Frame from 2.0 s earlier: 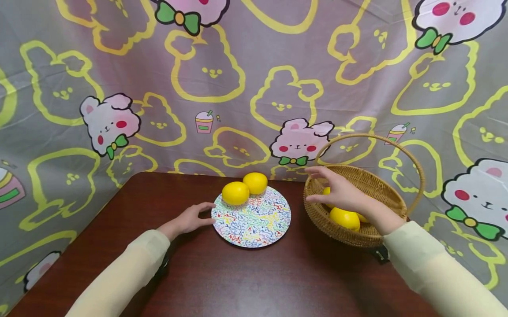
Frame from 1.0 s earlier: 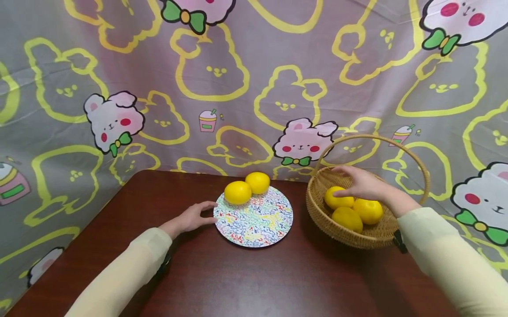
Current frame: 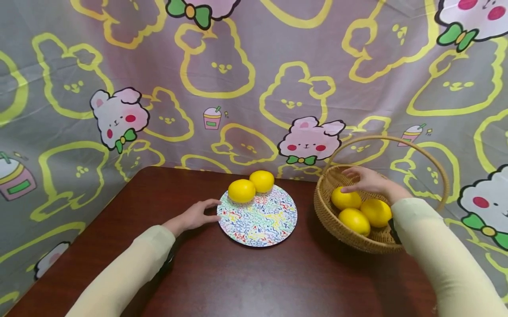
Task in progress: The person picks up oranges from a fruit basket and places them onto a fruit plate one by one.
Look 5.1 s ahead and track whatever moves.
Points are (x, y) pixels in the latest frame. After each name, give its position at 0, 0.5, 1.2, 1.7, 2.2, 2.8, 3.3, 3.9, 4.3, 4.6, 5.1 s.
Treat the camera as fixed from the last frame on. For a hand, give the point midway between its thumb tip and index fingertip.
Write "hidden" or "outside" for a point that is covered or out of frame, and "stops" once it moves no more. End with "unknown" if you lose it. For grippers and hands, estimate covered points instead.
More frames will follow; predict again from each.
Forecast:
yellow citrus fruit: (346, 198) (346, 198) (346, 197) (343, 193) (341, 183) (344, 177) (343, 182) (332, 187) (314, 192) (305, 195) (286, 203)
right hand: (342, 183) (338, 193) (340, 196) (337, 191) (335, 179) (338, 174) (337, 179) (325, 186) (307, 191) (298, 194) (279, 204)

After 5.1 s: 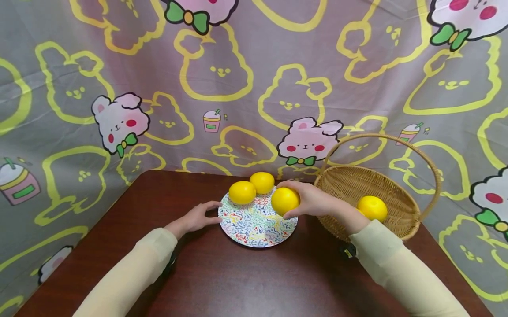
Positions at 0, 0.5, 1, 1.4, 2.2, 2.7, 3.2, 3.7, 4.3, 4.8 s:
yellow citrus fruit: (285, 202) (273, 204) (273, 198) stops
right hand: (279, 203) (268, 205) (268, 198) (270, 197) (271, 196) (270, 195) (269, 193) (269, 187) (264, 182) (269, 181)

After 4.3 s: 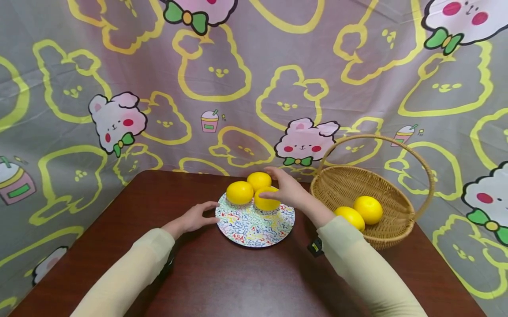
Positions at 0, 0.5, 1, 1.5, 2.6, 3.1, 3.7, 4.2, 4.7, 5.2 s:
right hand: (262, 182) (267, 180) (286, 178) (301, 178) (345, 188) (356, 192) (359, 197) (361, 201) stops

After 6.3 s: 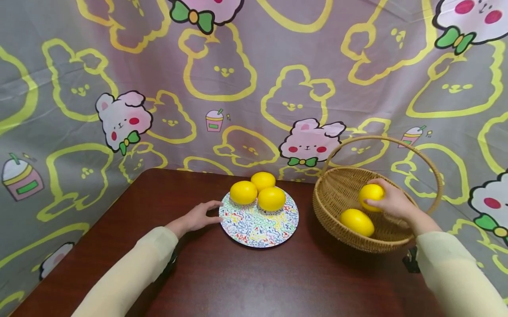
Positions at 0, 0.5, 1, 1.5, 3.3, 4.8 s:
yellow citrus fruit: (372, 197) (371, 194) (366, 190) (361, 187) (309, 194) (273, 203)
right hand: (367, 192) (365, 188) (361, 186) (355, 184) (303, 193) (267, 202)

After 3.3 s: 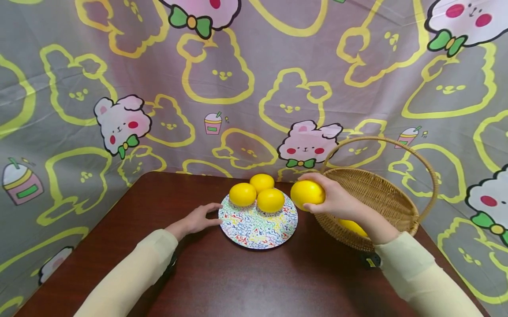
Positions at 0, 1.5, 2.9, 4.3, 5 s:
yellow citrus fruit: (307, 195) (272, 204) (247, 215) stops
right hand: (302, 194) (266, 203) (242, 213) (243, 216) (246, 214)

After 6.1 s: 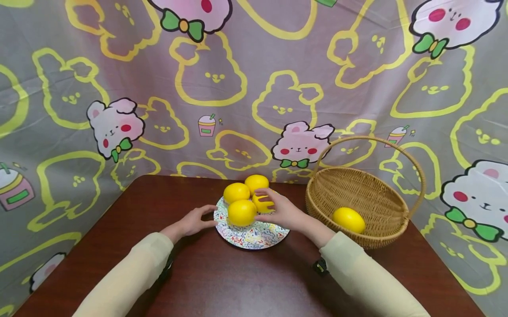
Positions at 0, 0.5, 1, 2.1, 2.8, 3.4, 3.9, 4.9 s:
right hand: (254, 206) (267, 201) (286, 198) (329, 186) (342, 192) (342, 206) (339, 212) (340, 214)

